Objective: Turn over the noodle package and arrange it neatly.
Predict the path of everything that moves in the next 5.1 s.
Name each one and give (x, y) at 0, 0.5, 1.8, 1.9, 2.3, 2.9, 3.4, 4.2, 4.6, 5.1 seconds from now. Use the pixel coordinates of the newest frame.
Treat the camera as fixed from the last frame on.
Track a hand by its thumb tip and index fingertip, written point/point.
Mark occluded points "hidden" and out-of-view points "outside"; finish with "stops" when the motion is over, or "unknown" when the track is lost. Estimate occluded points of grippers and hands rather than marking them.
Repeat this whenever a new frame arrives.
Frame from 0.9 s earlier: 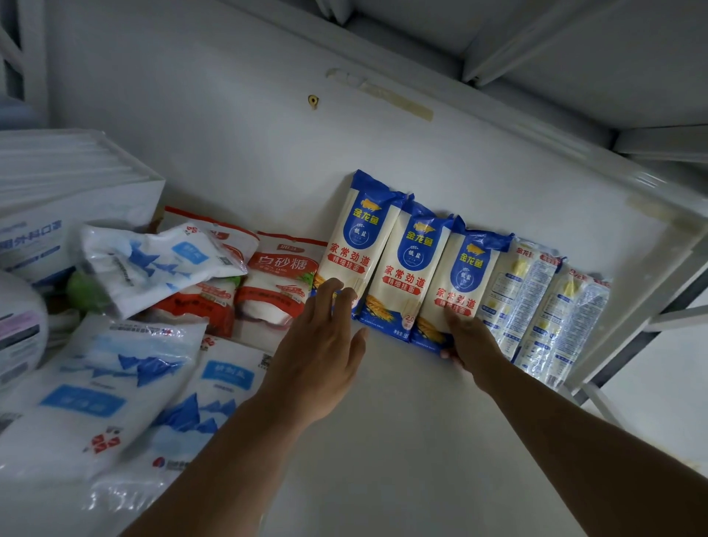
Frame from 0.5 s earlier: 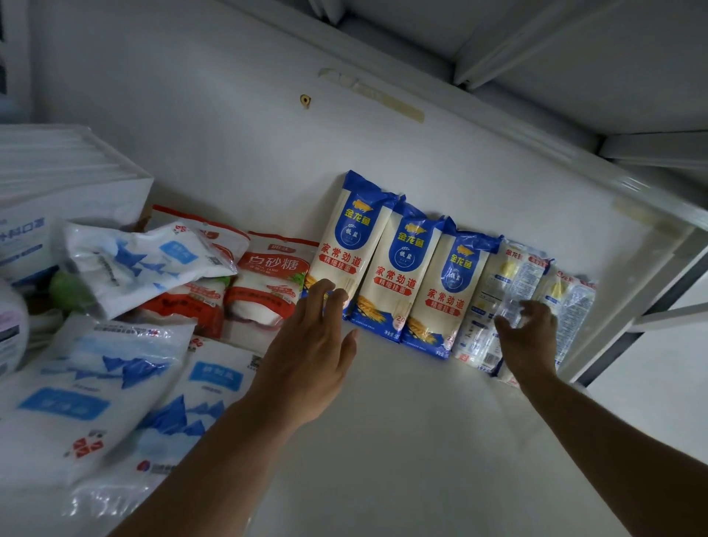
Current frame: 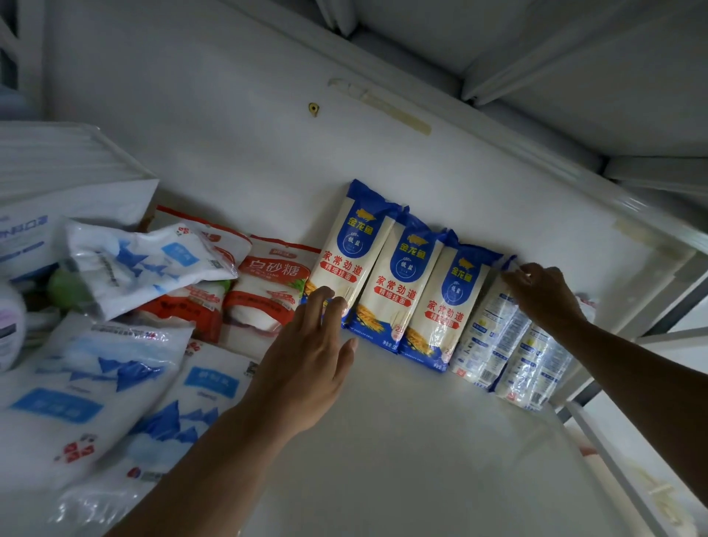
blue and cream noodle package: (490, 328) (510, 346) (519, 344) (517, 344) (511, 338) (499, 330) stops
blue and cream noodle package: (542, 357) (542, 357) (542, 357) (542, 357) (542, 357) (542, 357) (568, 368) (606, 385) (611, 390) (581, 360)
left hand: (355, 343)/(345, 303) (354, 337)/(344, 303) (357, 341)/(352, 306) (357, 341)/(352, 307) (365, 345)/(359, 294) (377, 360)/(380, 294) (375, 361)/(378, 297) (373, 361)/(385, 307) (370, 365)/(388, 317) (370, 365)/(390, 317)
right hand: (502, 273)/(511, 279) (535, 299)/(541, 301) (536, 309)/(539, 277) (537, 303)/(542, 281) (509, 291)/(525, 283) (518, 277)/(522, 258) (552, 306)/(558, 307) (603, 346)/(608, 305) (599, 355)/(624, 333) (577, 323)/(583, 303)

